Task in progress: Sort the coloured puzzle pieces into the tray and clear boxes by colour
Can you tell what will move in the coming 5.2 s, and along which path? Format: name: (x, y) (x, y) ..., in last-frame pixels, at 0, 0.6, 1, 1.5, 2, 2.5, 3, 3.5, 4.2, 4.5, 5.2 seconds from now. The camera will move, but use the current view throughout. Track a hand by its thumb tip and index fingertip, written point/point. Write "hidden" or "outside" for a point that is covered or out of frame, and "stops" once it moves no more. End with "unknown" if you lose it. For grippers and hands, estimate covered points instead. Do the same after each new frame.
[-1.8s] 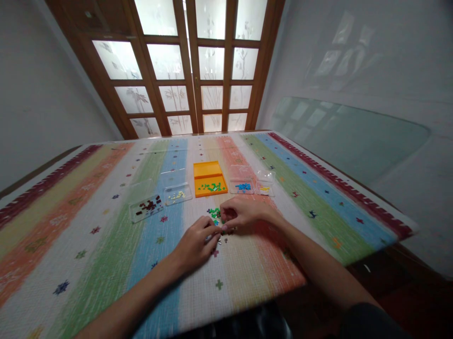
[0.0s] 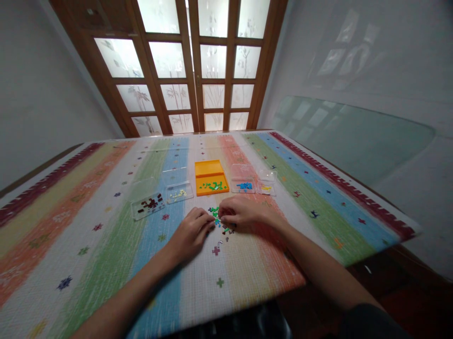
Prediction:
dark red puzzle piece: (213, 223) (162, 197) hidden hidden hidden hidden hidden hidden hidden hidden hidden
left hand: (212, 223)/(216, 225) (170, 191)/(171, 192) (165, 197)/(174, 191) (214, 221)/(218, 216) (213, 222)/(216, 220) (217, 221)/(220, 220) (219, 220)/(220, 221) (220, 222)/(220, 223) (215, 221)/(220, 222) (219, 220)/(221, 224) (219, 218)/(220, 223)

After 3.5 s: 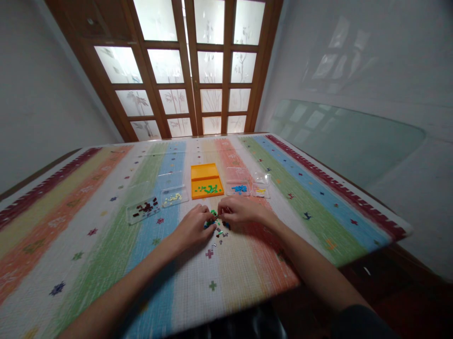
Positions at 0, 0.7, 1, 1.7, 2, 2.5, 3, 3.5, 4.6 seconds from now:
cream puzzle pieces: hidden hidden hidden (215, 216) (209, 208) (176, 193) (175, 194) hidden hidden
left hand: (215, 225)/(215, 227) (210, 224)/(214, 225) (214, 223)/(216, 227) (214, 221)/(215, 226) (206, 211)/(208, 215) (177, 192)/(175, 196) (171, 193)/(179, 190) (190, 206)/(194, 204) (191, 215)/(189, 221)
right hand: (223, 216)/(221, 219) (224, 216)/(222, 219) (224, 216)/(222, 219) (225, 216)/(223, 219) (224, 216)/(223, 219) (226, 215)/(222, 220) (226, 215)/(223, 219) (217, 215)/(213, 217) (207, 217)/(207, 218)

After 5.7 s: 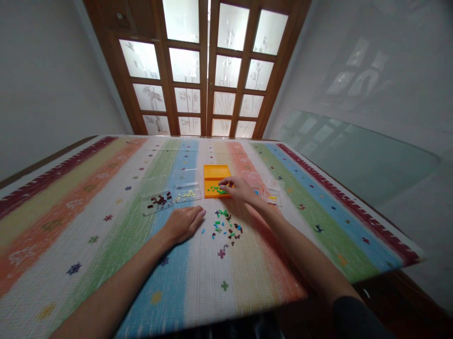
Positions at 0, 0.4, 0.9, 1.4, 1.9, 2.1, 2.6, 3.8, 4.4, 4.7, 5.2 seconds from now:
green puzzle piece: hidden hidden hidden hidden (221, 213) (221, 212) (219, 212) (220, 184) (222, 190) hidden hidden
right hand: (221, 187)/(216, 187) (216, 191)/(212, 192) (226, 198)/(219, 198) (226, 212)/(216, 216) (226, 218)/(219, 217) (225, 216)/(223, 218) (222, 217)/(220, 215) (223, 184)/(218, 184) (227, 190)/(222, 190) (228, 220)/(223, 216) (225, 212)/(223, 215)

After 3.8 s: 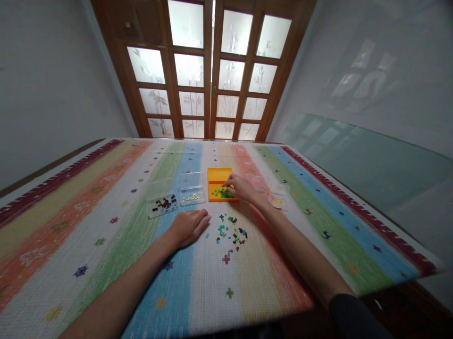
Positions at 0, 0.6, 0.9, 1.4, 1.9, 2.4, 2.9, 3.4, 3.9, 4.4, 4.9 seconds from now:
green puzzle piece: hidden hidden (229, 219) (227, 217) (230, 193) (230, 194) hidden hidden hidden hidden hidden
blue puzzle pieces: hidden hidden hidden hidden hidden hidden hidden (241, 230) (242, 231) (229, 229) (227, 230)
right hand: (227, 187)/(222, 187) (231, 194)/(226, 193) (232, 224)/(227, 220) (230, 216)/(227, 218) (232, 194)/(229, 194) (236, 201)/(231, 202) (240, 222)/(234, 222) (243, 221)/(238, 224) (245, 235)/(244, 235) (231, 230)/(229, 233) (229, 242)/(228, 235)

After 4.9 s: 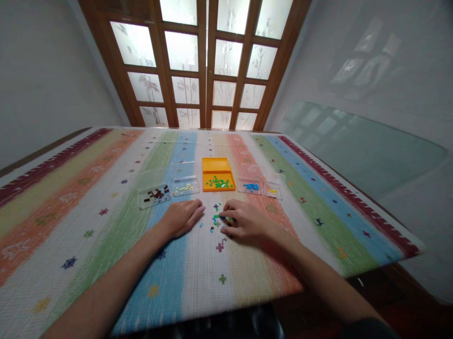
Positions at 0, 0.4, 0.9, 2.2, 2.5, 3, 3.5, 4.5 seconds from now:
blue puzzle pieces: (222, 219) (220, 218) (221, 217) (242, 183) (243, 183) (243, 181) (246, 187) hidden
right hand: (222, 231)/(222, 224) (222, 221)/(220, 222) (224, 219)/(222, 218) (245, 184)/(241, 182) (245, 182)/(240, 182) (246, 182)/(240, 177) (251, 182)/(242, 179) (217, 222)/(213, 224)

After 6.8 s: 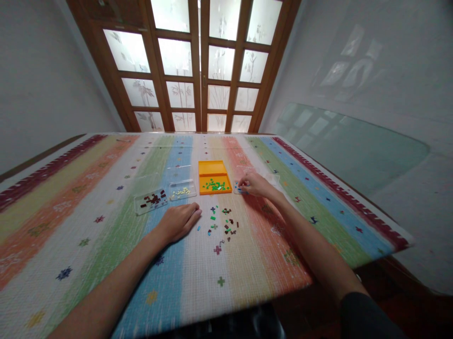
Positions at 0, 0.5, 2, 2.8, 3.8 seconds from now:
left hand: (201, 212)/(197, 215) (201, 212)/(197, 216) (201, 213)/(197, 216) (196, 227)/(198, 225) (207, 226)/(209, 224)
right hand: (242, 188)/(238, 188) (240, 188)/(238, 190) (240, 187)/(237, 188) (236, 205)/(230, 210) (229, 211)/(226, 213)

